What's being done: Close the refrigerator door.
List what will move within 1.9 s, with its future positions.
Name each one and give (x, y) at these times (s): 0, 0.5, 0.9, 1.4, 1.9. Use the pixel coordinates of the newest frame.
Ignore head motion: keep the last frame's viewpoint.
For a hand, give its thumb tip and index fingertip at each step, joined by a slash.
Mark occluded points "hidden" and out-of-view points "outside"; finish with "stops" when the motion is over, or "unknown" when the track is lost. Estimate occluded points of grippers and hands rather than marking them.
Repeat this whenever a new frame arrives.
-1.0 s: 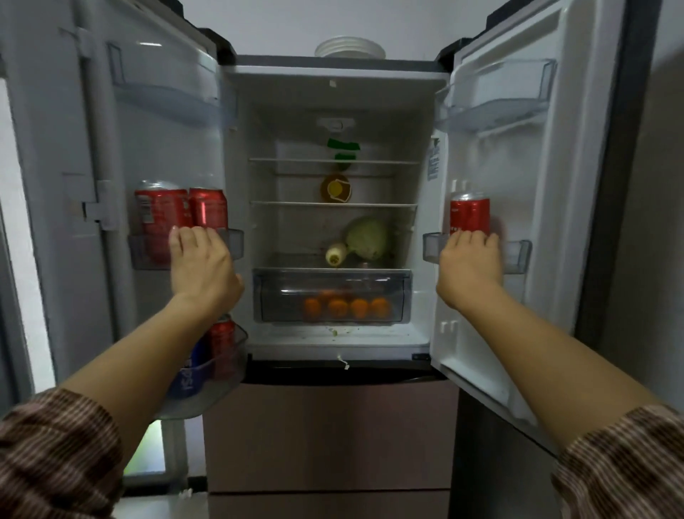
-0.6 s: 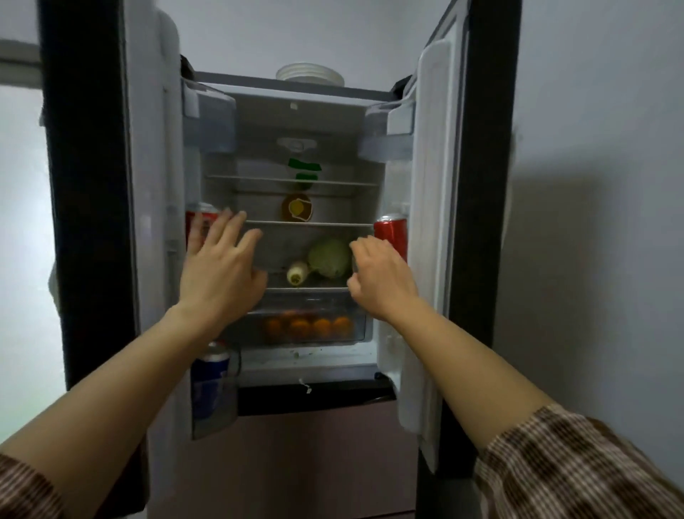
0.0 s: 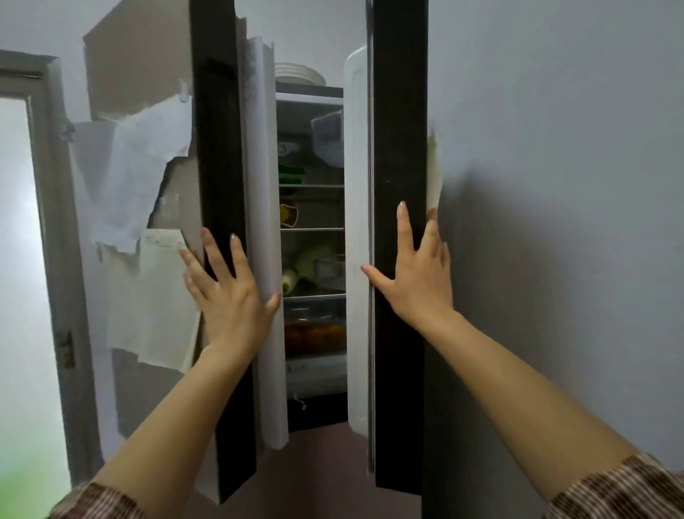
refrigerator door with torn papers: (176, 235) (187, 237) (191, 247) (184, 253) (189, 254)
refrigerator door with blue sticker: (393, 241) (379, 250) (360, 249) (347, 237) (335, 238)
left hand: (283, 294)/(233, 235) (273, 308)/(267, 261) (269, 307)/(273, 265) (261, 322)/(268, 274) (280, 323)/(269, 273)
right hand: (362, 263)/(404, 202) (342, 263)/(385, 210) (318, 272)/(337, 230) (295, 269)/(297, 236) (288, 260)/(295, 254)

